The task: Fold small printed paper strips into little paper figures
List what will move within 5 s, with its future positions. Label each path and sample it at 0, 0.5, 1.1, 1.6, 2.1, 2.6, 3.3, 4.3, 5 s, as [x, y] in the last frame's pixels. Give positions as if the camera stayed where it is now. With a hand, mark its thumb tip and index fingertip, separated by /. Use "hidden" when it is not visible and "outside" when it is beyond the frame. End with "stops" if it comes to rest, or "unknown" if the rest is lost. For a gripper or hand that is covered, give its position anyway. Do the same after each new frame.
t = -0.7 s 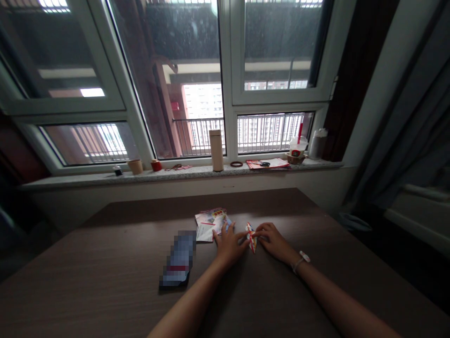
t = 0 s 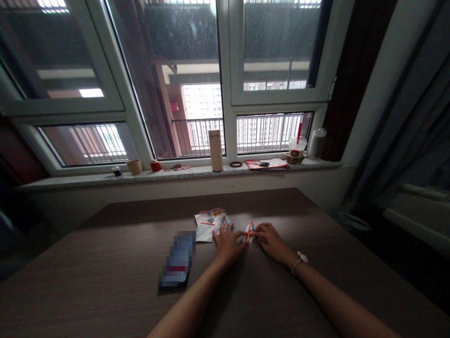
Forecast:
right hand: [259, 240]/[247, 235] [260, 239]/[249, 237] [255, 241]/[251, 238] [253, 240]/[252, 240] [255, 235]/[254, 240] stops

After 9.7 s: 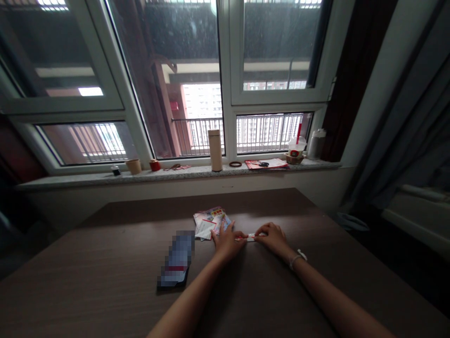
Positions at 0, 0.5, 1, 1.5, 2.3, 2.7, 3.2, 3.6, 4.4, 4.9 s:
folded red and white printed paper: [250, 238] [250, 238] [250, 238] [250, 238] [250, 238] [250, 234] [249, 223] [252, 226] [251, 233] [251, 232]
left hand: [246, 240]/[246, 238] [248, 239]/[246, 238] [244, 240]/[246, 237] [243, 239]/[245, 237] [246, 241]/[245, 236] [244, 239]/[243, 235] [242, 230]/[240, 225] [249, 234]/[245, 229] [247, 233]/[246, 234] [248, 231]/[249, 232]
right hand: [256, 237]/[256, 236] [251, 238]/[255, 236] [257, 239]/[254, 236] [260, 240]/[255, 236] [260, 239]/[255, 236] [259, 238]/[256, 230] [258, 229]/[260, 222] [253, 230]/[253, 232] stops

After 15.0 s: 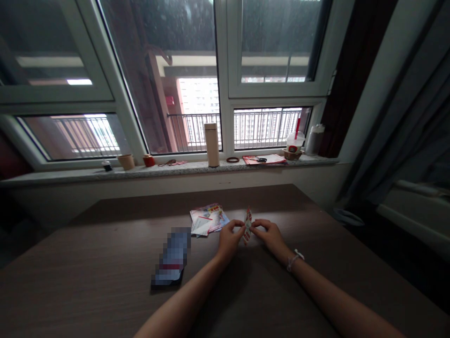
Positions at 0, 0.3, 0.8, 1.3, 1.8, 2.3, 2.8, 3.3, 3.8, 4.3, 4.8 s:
folded red and white printed paper: [247, 226] [247, 227] [248, 232] stops
left hand: [245, 226]/[245, 226] [244, 226]/[242, 225] [244, 235]/[248, 233] [244, 236]/[246, 233] [245, 236]/[244, 234] [246, 237]/[244, 235] [249, 247]/[244, 234] [247, 241]/[244, 234] stops
right hand: [251, 227]/[251, 227] [250, 227]/[252, 227] [252, 232]/[254, 231] [251, 236]/[249, 232] [251, 234]/[250, 233] [249, 236]/[249, 232] [251, 251]/[250, 234] [251, 240]/[251, 234] [250, 245]/[250, 233] [252, 239]/[251, 234] [250, 240]/[252, 235]

